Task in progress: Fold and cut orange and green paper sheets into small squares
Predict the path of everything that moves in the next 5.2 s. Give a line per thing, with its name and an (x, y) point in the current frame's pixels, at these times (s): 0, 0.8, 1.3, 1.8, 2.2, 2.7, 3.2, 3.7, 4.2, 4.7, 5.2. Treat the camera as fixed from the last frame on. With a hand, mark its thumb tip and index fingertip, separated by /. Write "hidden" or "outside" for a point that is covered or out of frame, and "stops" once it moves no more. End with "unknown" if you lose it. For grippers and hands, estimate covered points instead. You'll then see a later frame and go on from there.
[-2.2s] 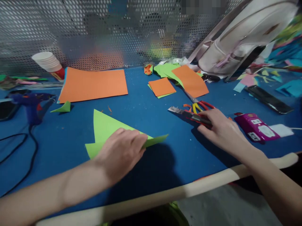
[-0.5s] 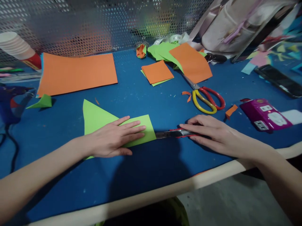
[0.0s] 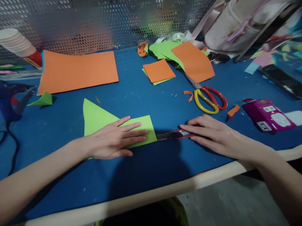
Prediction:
green paper sheet: (114, 123) (114, 124) (114, 124) (114, 124) (113, 124) (113, 124) (112, 124) (113, 125) (112, 124) (111, 125) (115, 132)
red and black utility knife: (183, 134) (182, 136) (181, 138) (177, 141) (173, 142) (170, 143) (165, 145) (162, 147) (159, 147) (158, 148) (157, 150)
left hand: (131, 154)/(146, 140) (132, 156)/(147, 139) (133, 156)/(146, 139) (133, 156)/(146, 139) (132, 157)/(146, 139) (132, 158)/(146, 139) (132, 158)/(146, 138) (133, 158)/(147, 139) (133, 158)/(146, 139) (133, 159)/(147, 139) (115, 154)/(131, 142)
right hand: (194, 137)/(179, 130) (195, 141)/(179, 134) (193, 144)/(177, 136) (188, 147)/(171, 138) (185, 149)/(169, 139) (182, 152)/(167, 142) (175, 154)/(162, 143) (169, 156)/(157, 144) (167, 155)/(154, 144) (165, 155)/(153, 145) (164, 156)/(154, 148)

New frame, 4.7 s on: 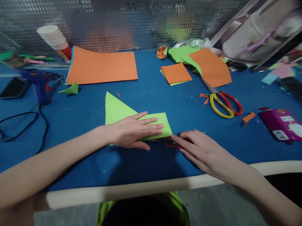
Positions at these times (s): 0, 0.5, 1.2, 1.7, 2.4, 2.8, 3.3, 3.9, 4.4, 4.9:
green paper sheet: (131, 117) (133, 123) (133, 124) (132, 124) (132, 124) (133, 124) (131, 124) stops
red and black utility knife: (175, 142) (175, 143) (172, 143) (168, 143) (166, 146) (181, 153) (210, 140) (183, 152) (169, 148) (163, 145)
left hand: (149, 150)/(163, 133) (132, 143)/(147, 135) (132, 148)/(147, 133) (132, 149)/(147, 134) (132, 149)/(147, 134) (132, 149)/(147, 132) (133, 148)/(146, 130) (121, 142)/(136, 129) (120, 139)/(133, 130) (123, 142)/(137, 137)
right hand: (182, 149)/(170, 139) (181, 150)/(171, 142) (178, 152)/(168, 144) (173, 152)/(163, 144) (171, 155)/(161, 147) (192, 165)/(178, 154) (213, 159)/(214, 141) (190, 168)/(182, 155) (169, 159)/(160, 149) (162, 155)/(152, 145)

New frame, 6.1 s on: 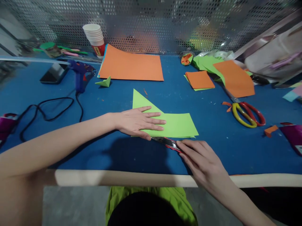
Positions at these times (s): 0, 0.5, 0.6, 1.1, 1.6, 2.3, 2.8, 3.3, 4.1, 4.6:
green paper sheet: (157, 121) (157, 121) (156, 121) (156, 121) (151, 118) (150, 110) (153, 120) (152, 119) (165, 109) (163, 109)
red and black utility knife: (175, 146) (167, 146) (162, 145) (152, 146) (217, 120) (181, 107) (226, 106) stops
green paper strip: hidden hidden hidden hidden (170, 125) (167, 126) (248, 65) (247, 73) stops
left hand: (150, 141)/(163, 131) (151, 139)/(165, 132) (151, 140)/(165, 133) (151, 139)/(164, 132) (152, 123)/(159, 110) (149, 127)/(158, 114) (146, 103)/(144, 94) (141, 100)/(140, 93) (142, 103)/(136, 89) (165, 143)/(163, 133)
right hand: (182, 153)/(174, 143) (175, 153)/(165, 143) (171, 152)/(162, 143) (162, 152)/(154, 145) (222, 131)/(218, 120) (175, 121)/(170, 106) (268, 58)/(253, 70) (260, 63)/(272, 59) (194, 104)/(192, 110) (190, 104)/(188, 99)

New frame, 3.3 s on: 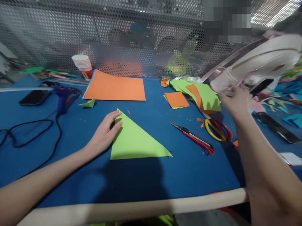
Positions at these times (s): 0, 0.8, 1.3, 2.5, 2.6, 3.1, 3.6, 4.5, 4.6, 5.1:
green paper sheet: (133, 139) (143, 130) (144, 129) (143, 134) (143, 134) (142, 133) (143, 130) stops
left hand: (121, 122)/(122, 115) (122, 126)/(118, 112) (145, 165)/(145, 153) (139, 136)/(139, 124) (130, 132)/(130, 119) (113, 137)/(126, 127) (125, 147)/(133, 149) (123, 134)/(125, 132) (122, 131)/(122, 130) (118, 135)/(111, 144)
right hand: (216, 91)/(225, 88) (167, 126)/(167, 131) (168, 123)/(167, 118) (162, 166)/(154, 140) (167, 168)/(158, 140) (156, 151)/(153, 144) (157, 158)/(155, 153) (169, 136)/(169, 141) (168, 136)/(172, 144) (171, 132)/(176, 141)

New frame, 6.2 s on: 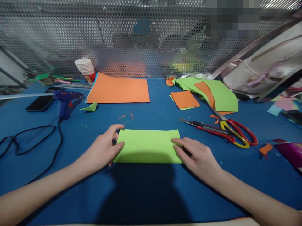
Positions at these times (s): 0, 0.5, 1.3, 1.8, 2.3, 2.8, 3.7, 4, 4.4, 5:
green paper sheet: (148, 146) (148, 145) (147, 144) (149, 145) (150, 146) (155, 136) (148, 141) (150, 145) (149, 142) (154, 142)
left hand: (124, 141)/(124, 129) (126, 136)/(128, 135) (125, 137)/(126, 131) (125, 139)/(125, 132) (123, 139)/(125, 133) (126, 134)/(124, 135) (125, 133)/(126, 130) (127, 137)/(119, 145) (126, 138)/(112, 142) (125, 138)/(112, 148)
right hand: (177, 146)/(170, 142) (176, 144)/(171, 142) (176, 142)/(170, 141) (175, 144)/(171, 141) (176, 143)/(173, 137) (180, 133)/(177, 125) (183, 133)/(186, 140) (186, 130)/(192, 142) (183, 129)/(180, 138) (180, 138)/(179, 134)

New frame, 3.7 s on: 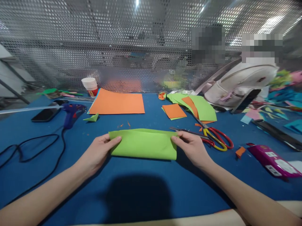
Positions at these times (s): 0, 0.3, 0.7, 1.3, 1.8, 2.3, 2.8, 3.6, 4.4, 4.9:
left hand: (124, 137)/(125, 136) (126, 141)/(119, 148) (125, 140)/(114, 144) (125, 140)/(114, 149) (126, 139)/(117, 147) (125, 140)/(112, 149) (126, 140)/(116, 148) (124, 141)/(118, 148) (120, 142)/(117, 147) (120, 142)/(115, 147)
right hand: (171, 137)/(174, 143) (172, 135)/(178, 145) (170, 134)/(170, 142) (168, 141)/(169, 139) (168, 138)/(172, 142) (168, 138)/(173, 142) (167, 138)/(174, 142) (165, 137)/(171, 144) (163, 139)/(165, 144) (163, 139)/(166, 145)

